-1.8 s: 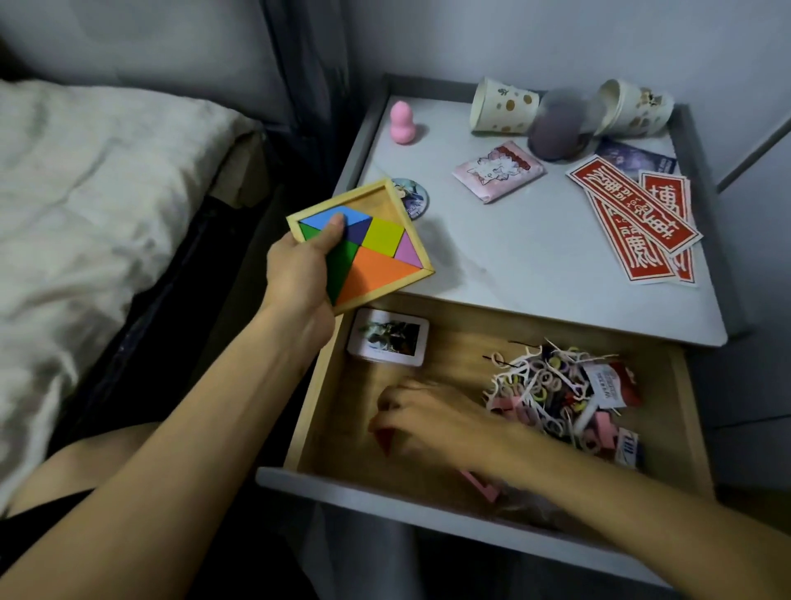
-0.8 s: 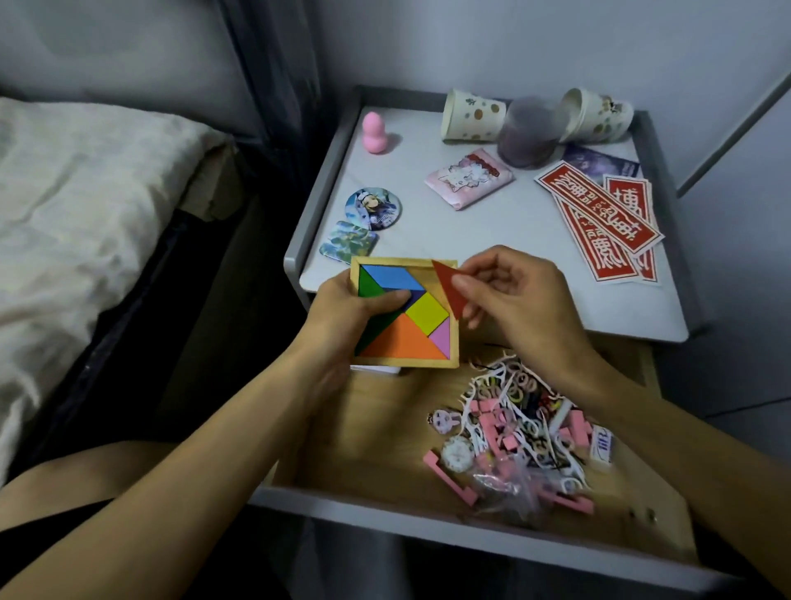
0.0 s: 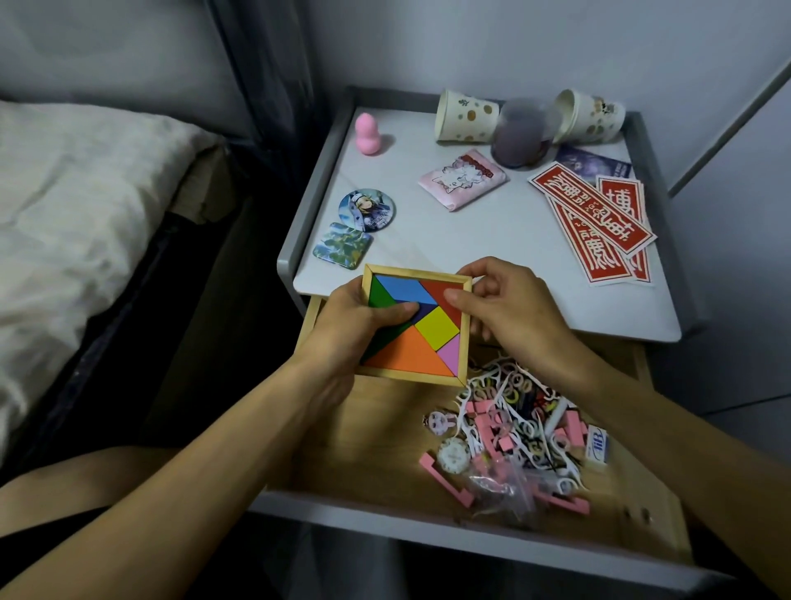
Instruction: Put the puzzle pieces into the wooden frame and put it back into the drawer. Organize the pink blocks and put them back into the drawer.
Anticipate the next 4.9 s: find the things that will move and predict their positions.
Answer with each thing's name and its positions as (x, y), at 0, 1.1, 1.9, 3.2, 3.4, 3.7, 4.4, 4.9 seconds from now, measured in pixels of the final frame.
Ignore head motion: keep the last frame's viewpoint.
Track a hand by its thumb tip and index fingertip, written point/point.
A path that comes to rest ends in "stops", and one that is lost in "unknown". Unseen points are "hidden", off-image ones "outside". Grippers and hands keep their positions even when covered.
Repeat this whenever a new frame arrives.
wooden tangram frame with colored pieces: (415, 325) (396, 336) (339, 432) (357, 437) stops
red triangle puzzle piece: (446, 296) (438, 295) (374, 401) (379, 403) stops
long pink notched block: (446, 479) (446, 479) (446, 479) (446, 479) (446, 479) (446, 479) (463, 463) (458, 436)
left hand: (419, 310)/(410, 291) (377, 338)/(373, 311) (295, 344)/(298, 344) (411, 408)/(418, 392) (453, 465)/(462, 448) (448, 469)/(453, 467) (439, 436)/(440, 435) (456, 440)/(455, 431)
right hand: (447, 288)/(453, 279) (442, 319)/(430, 333) (377, 422)/(379, 425) (479, 452)/(471, 417) (471, 448)/(462, 404) (489, 423)/(465, 388) (505, 413)/(482, 381) (533, 430)/(521, 417)

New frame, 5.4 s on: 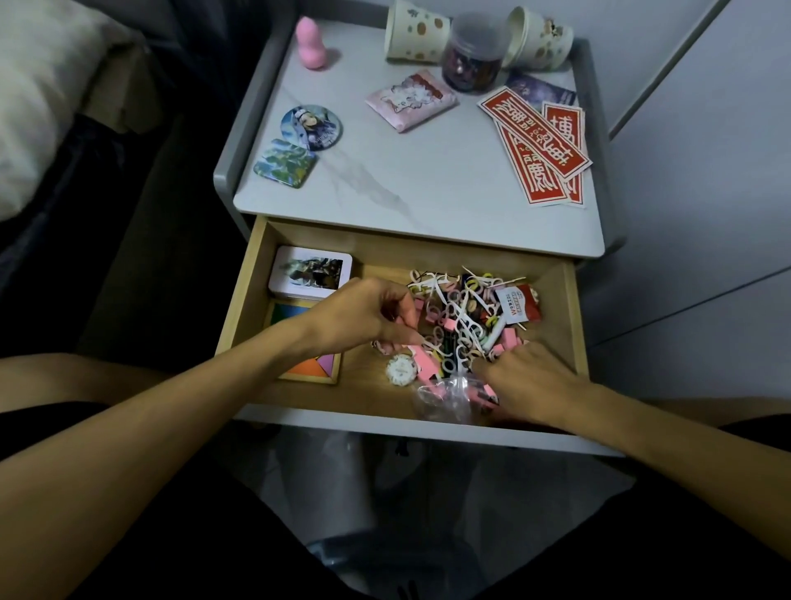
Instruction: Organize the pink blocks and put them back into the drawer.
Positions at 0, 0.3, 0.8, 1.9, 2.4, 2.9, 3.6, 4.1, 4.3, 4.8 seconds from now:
long pink notched block: (405, 324) (404, 321) (388, 280) (383, 276) (372, 261) (372, 259) (368, 265) (378, 276) stops
long pink notched block: (483, 395) (482, 370) (438, 246) (398, 259) (380, 238) (381, 238) (380, 248) (387, 257) (387, 260) (391, 263)
long pink notched block: (487, 348) (495, 362) (469, 250) (428, 250) (428, 258) (424, 260) (446, 248) (439, 217) (440, 240) (432, 230)
left hand: (419, 342)/(410, 330) (413, 341)/(411, 326) (391, 259)/(400, 253) (378, 243)/(395, 252) (351, 228)/(373, 241) (356, 225)/(372, 239) (354, 247)/(363, 241) (366, 255)/(378, 248) stops
right hand: (481, 392)/(475, 367) (486, 370)/(475, 351) (443, 261)/(430, 231) (387, 257)/(393, 245) (391, 257)/(381, 236) (389, 258)/(379, 236) (426, 250)/(413, 229) (429, 224)/(407, 219) (439, 236)/(408, 223) (426, 226)/(409, 220)

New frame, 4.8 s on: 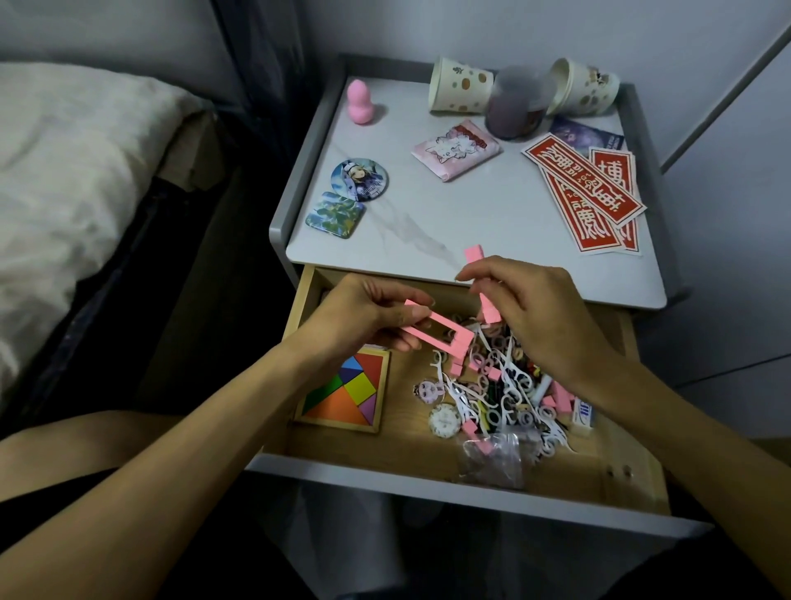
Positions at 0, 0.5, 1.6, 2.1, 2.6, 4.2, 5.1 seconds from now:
long pink notched block: (434, 341) (439, 344) (432, 338) (404, 329) (363, 415) (322, 457) (322, 457)
long pink notched block: (442, 320) (448, 321) (436, 314) (410, 308) (364, 398) (329, 440) (329, 440)
long pink notched block: (483, 286) (441, 303) (442, 302) (409, 289) (367, 382) (332, 427) (332, 427)
left hand: (419, 313)/(431, 305) (424, 315)/(434, 308) (416, 303)/(426, 307) (387, 295)/(399, 301) (318, 291)/(279, 303) (341, 329)/(305, 301) (450, 360)/(449, 341)
right hand: (478, 282)/(460, 276) (449, 306)/(435, 293) (434, 320)/(431, 275) (428, 346)/(431, 292) (380, 419)/(367, 386) (340, 420)/(310, 410) (483, 375)/(481, 350)

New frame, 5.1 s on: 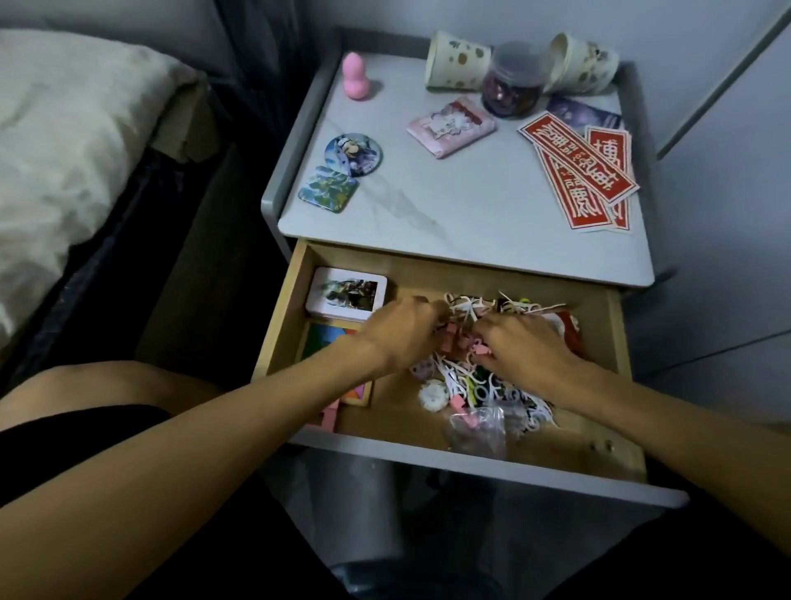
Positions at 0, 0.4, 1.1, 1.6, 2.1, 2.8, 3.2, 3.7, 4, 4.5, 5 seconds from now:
short pink notched block: (449, 336) (456, 330) (469, 319) (468, 341) (456, 333) (451, 309) (451, 307) (403, 328) (404, 310) (385, 292) (390, 303)
short pink notched block: (480, 350) (497, 330) (514, 323) (497, 318) (491, 323) (510, 334) (501, 369) (481, 370) (470, 371) (408, 416) (405, 397)
short pink notched block: (463, 411) (463, 411) (463, 411) (463, 411) (463, 411) (463, 411) (463, 411) hidden hidden hidden (433, 309)
left hand: (438, 335)/(439, 318) (443, 336)/(456, 325) (460, 334)/(454, 324) (473, 333)/(485, 304) (479, 319)/(481, 324) (469, 313)/(459, 319) (462, 313)/(452, 309) (410, 331)/(415, 323) (414, 312)/(425, 308) (396, 282)/(401, 287) (397, 291)/(400, 299)
right hand: (471, 351)/(470, 327) (503, 326)/(498, 327) (507, 318)/(496, 306) (495, 323)/(483, 312) (482, 331)/(478, 318) (487, 321)/(515, 345) (460, 359)/(467, 361) (439, 401)/(453, 384) (451, 356)/(460, 358) (389, 401)/(399, 404) (421, 324)/(412, 314)

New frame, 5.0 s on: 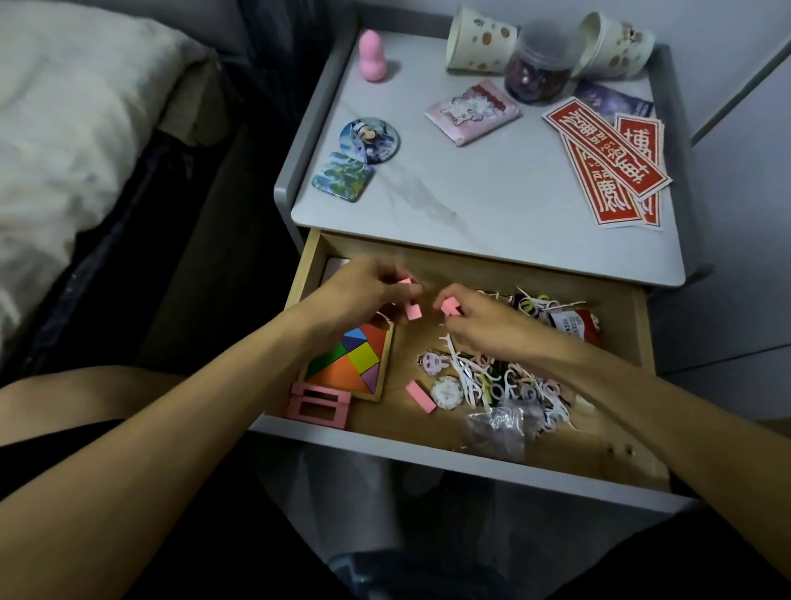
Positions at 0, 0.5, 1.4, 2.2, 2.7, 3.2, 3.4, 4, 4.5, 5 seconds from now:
short pink notched block: (409, 299) (429, 311) (433, 299) (403, 292) (399, 292) (419, 314) (421, 317) (417, 314) (414, 311) (411, 312)
short pink notched block: (420, 396) (420, 396) (420, 396) (420, 396) (416, 392) (431, 282) (428, 284) stops
short pink notched block: (451, 306) (454, 281) (445, 280) (413, 273) (408, 275) (432, 298) (434, 302) (426, 296) (422, 293) (420, 295)
left hand: (416, 286)/(418, 294) (424, 301)/(430, 296) (423, 283)/(437, 282) (403, 270)/(401, 268) (399, 271)/(395, 263) (418, 294)/(424, 288) (420, 299)/(427, 292) (416, 299)/(419, 293) (413, 295)/(415, 292) (411, 297)/(411, 295)
right hand: (439, 320)/(429, 310) (447, 279)/(443, 278) (444, 295)/(434, 270) (436, 294)/(430, 288) (408, 390)/(422, 384) (438, 283)/(427, 274) (435, 287)/(426, 275) (424, 304)/(422, 274) (423, 318)/(425, 266) (418, 320)/(420, 271)

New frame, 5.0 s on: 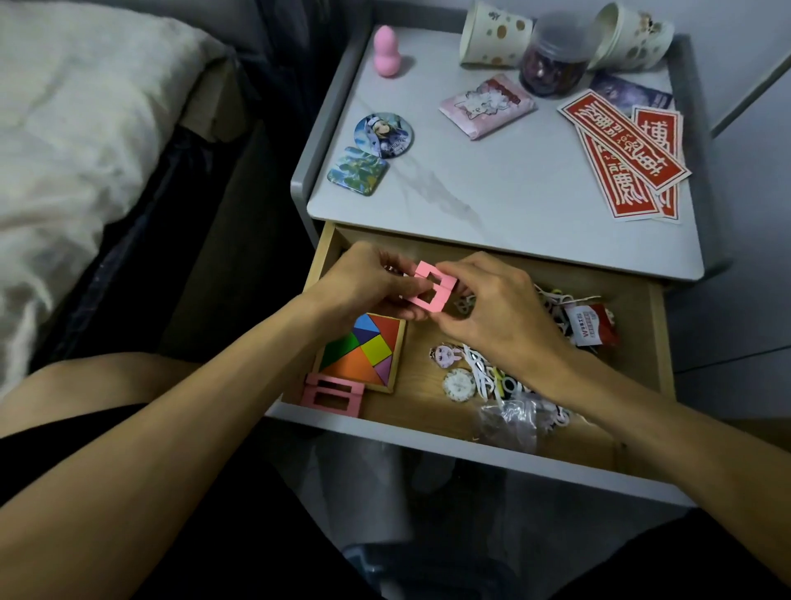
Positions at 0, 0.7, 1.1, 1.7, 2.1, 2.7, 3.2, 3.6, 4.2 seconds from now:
short pink notched block: (425, 303) (378, 413) (377, 414) (369, 413) (373, 420) stops
short pink notched block: (438, 272) (382, 392) (381, 393) (375, 391) (381, 399) stops
short pink notched block: (434, 287) (380, 402) (379, 403) (372, 402) (378, 408) stops
small cluster of pink blocks: (576, 369) (576, 369) (576, 369) (576, 369) (576, 369) (572, 370) (582, 363) (608, 315) (540, 327)
left hand: (425, 289)/(425, 287) (327, 282)/(312, 272) (323, 279)/(310, 272) (328, 283)/(313, 269) (320, 273)/(312, 261) (508, 343)/(515, 322) (500, 345)/(522, 313) (590, 310)/(575, 301) (543, 338)/(540, 335)
right hand: (432, 312)/(434, 263) (402, 393)/(376, 383) (400, 387)/(370, 377) (381, 398)/(353, 386) (409, 405)/(366, 367) (574, 374)/(567, 336) (574, 365)/(571, 365) (587, 322)/(597, 327) (510, 357)/(536, 316)

